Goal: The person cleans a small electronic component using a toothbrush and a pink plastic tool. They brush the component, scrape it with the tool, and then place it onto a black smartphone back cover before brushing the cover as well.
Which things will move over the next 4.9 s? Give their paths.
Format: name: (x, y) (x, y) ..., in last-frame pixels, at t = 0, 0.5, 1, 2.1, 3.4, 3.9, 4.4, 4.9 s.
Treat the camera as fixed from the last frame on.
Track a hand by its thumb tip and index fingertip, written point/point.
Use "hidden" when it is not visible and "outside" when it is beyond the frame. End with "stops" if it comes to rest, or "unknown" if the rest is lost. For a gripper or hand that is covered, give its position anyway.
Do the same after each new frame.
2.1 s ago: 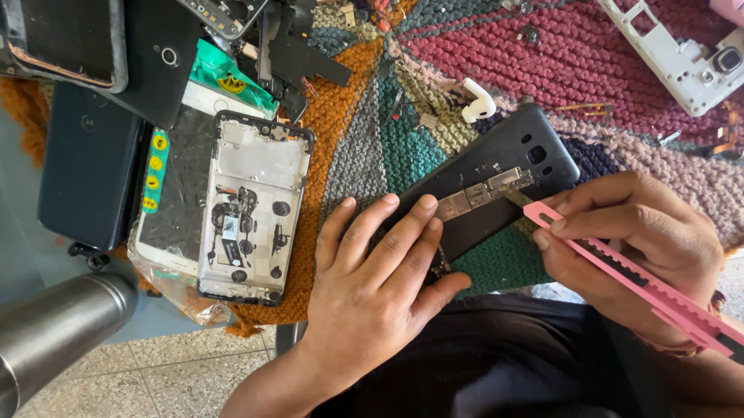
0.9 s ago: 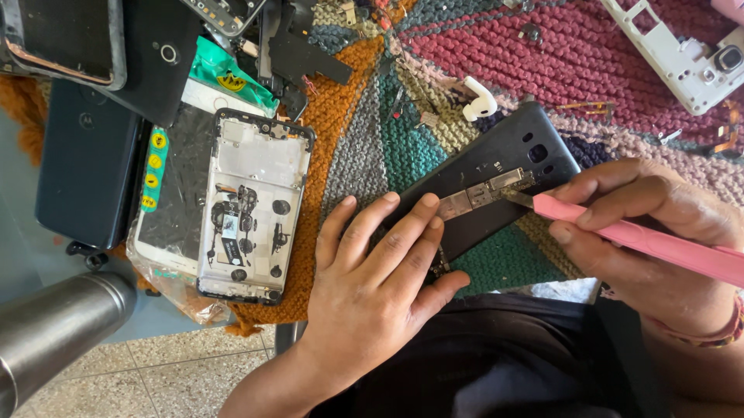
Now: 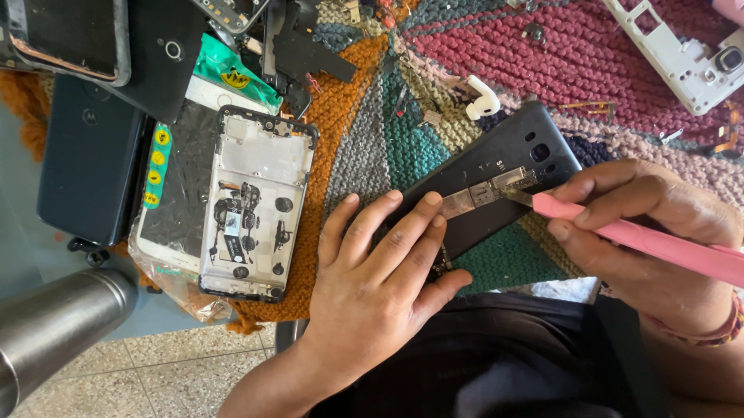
pink utility knife: (639, 239) (639, 239) (638, 252) (571, 304) (578, 294) (572, 291) (565, 291) (560, 295)
right hand: (562, 228)/(583, 221) (567, 231)/(587, 221) (549, 234)/(578, 231) (514, 259)/(528, 249) (511, 236)/(532, 242) (513, 241)/(534, 242) (512, 245)/(532, 239) (511, 247)/(528, 242)

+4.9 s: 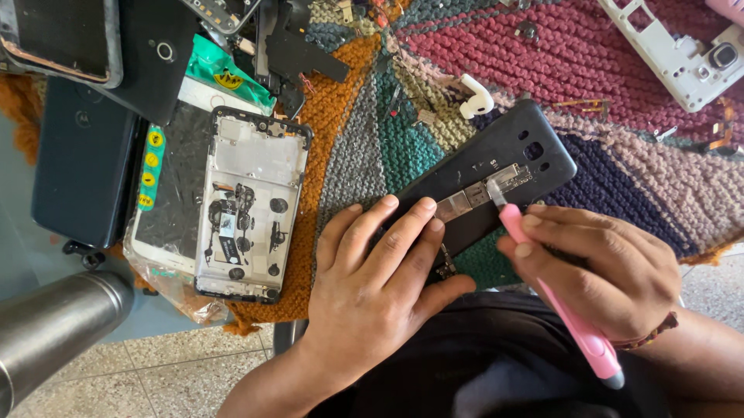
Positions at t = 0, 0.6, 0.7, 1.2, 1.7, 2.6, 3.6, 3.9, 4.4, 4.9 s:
pink utility knife: (558, 293) (565, 290) (570, 288) (568, 290) (565, 287) (572, 287) (572, 287) (567, 289) (564, 291) (578, 290)
right hand: (508, 245)/(525, 240) (507, 243)/(532, 237) (511, 239)/(534, 234) (505, 240)/(532, 238) (510, 239)/(536, 234) (511, 237)/(535, 235) (507, 234)/(532, 237) (514, 236)/(538, 237) (512, 236)/(533, 236) (521, 235)/(546, 235)

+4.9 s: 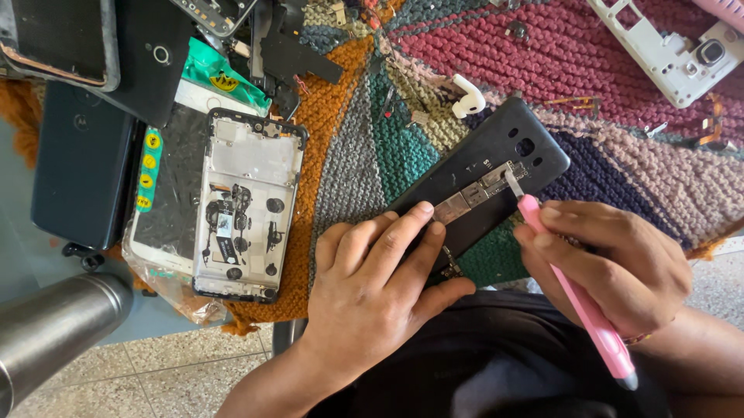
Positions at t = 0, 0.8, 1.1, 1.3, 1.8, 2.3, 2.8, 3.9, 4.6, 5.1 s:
pink utility knife: (572, 286) (563, 292) (603, 294) (630, 281) (580, 282) (568, 286) (565, 284) (566, 277) (565, 287) (573, 280)
right hand: (515, 233)/(539, 231) (502, 251)/(526, 240) (532, 237)/(564, 238) (566, 225)/(602, 217) (527, 232)/(560, 227) (522, 237)/(538, 235) (520, 236)/(537, 236) (515, 235)/(533, 230) (473, 214)/(492, 200) (504, 230)/(522, 217)

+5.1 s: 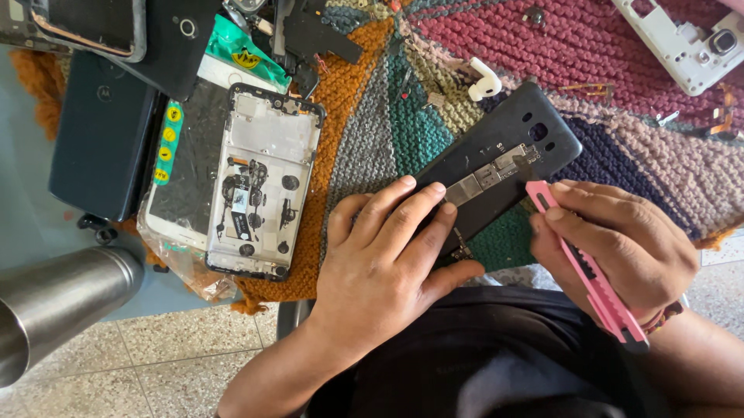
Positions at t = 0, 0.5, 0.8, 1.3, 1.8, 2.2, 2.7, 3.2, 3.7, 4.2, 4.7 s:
pink utility knife: (582, 259) (583, 262) (575, 263) (580, 264) (580, 262) (570, 266) (567, 262) (565, 260) (633, 252) (739, 143) (655, 99)
right hand: (515, 212)/(534, 196) (532, 225)/(550, 218) (528, 228)/(547, 215) (529, 227)/(547, 217) (528, 224)/(549, 214) (526, 224)/(544, 211) (524, 222)/(543, 210) (523, 222)/(543, 212) (631, 212)/(643, 201) (643, 138)/(680, 159) (490, 227)/(531, 151)

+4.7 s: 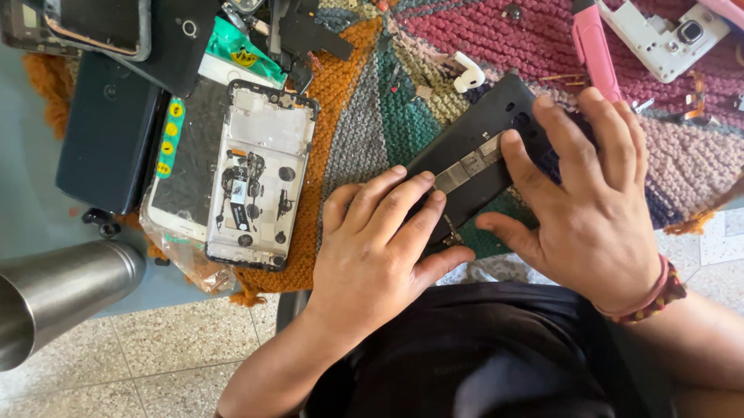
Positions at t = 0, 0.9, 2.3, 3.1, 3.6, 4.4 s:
blue toothbrush: hidden hidden (608, 141) (500, 225) (504, 223) (531, 205)
right hand: (480, 218)/(515, 144) (498, 210)/(501, 177) (617, 194)/(628, 160) (554, 236)/(534, 208) (553, 246)/(533, 212) (573, 234)/(560, 197)

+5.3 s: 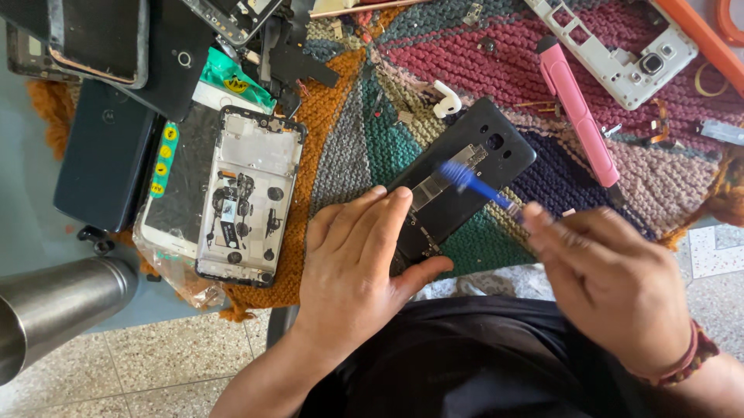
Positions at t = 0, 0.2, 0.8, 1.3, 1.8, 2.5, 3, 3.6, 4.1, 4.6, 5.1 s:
blue toothbrush: (515, 211) (496, 232) (526, 202) (540, 190) (488, 236) (496, 230) (529, 202) (479, 248) (483, 248) (505, 264) (513, 261)
narrow phone circuit board: (437, 181) (444, 175) (439, 177) (438, 178) (438, 177) (441, 177) (441, 177) (442, 179) (456, 178) (453, 176) (451, 175)
left hand: (446, 262)/(403, 190) (447, 263)/(409, 199) (445, 265)/(411, 214) (444, 266)/(412, 216) (446, 262)/(412, 217) (447, 262)/(412, 212) (448, 264)/(412, 212) (447, 262)/(403, 200) (445, 258)/(395, 185) (444, 262)/(413, 196) (444, 264)/(414, 197)
right hand: (534, 250)/(519, 217) (531, 260)/(514, 224) (545, 244)/(529, 206) (550, 233)/(540, 200) (523, 267)/(502, 233) (531, 257)/(514, 219) (549, 240)/(538, 209) (525, 271)/(503, 233) (515, 282)/(489, 247) (550, 291)/(512, 255) (558, 289)/(520, 253)

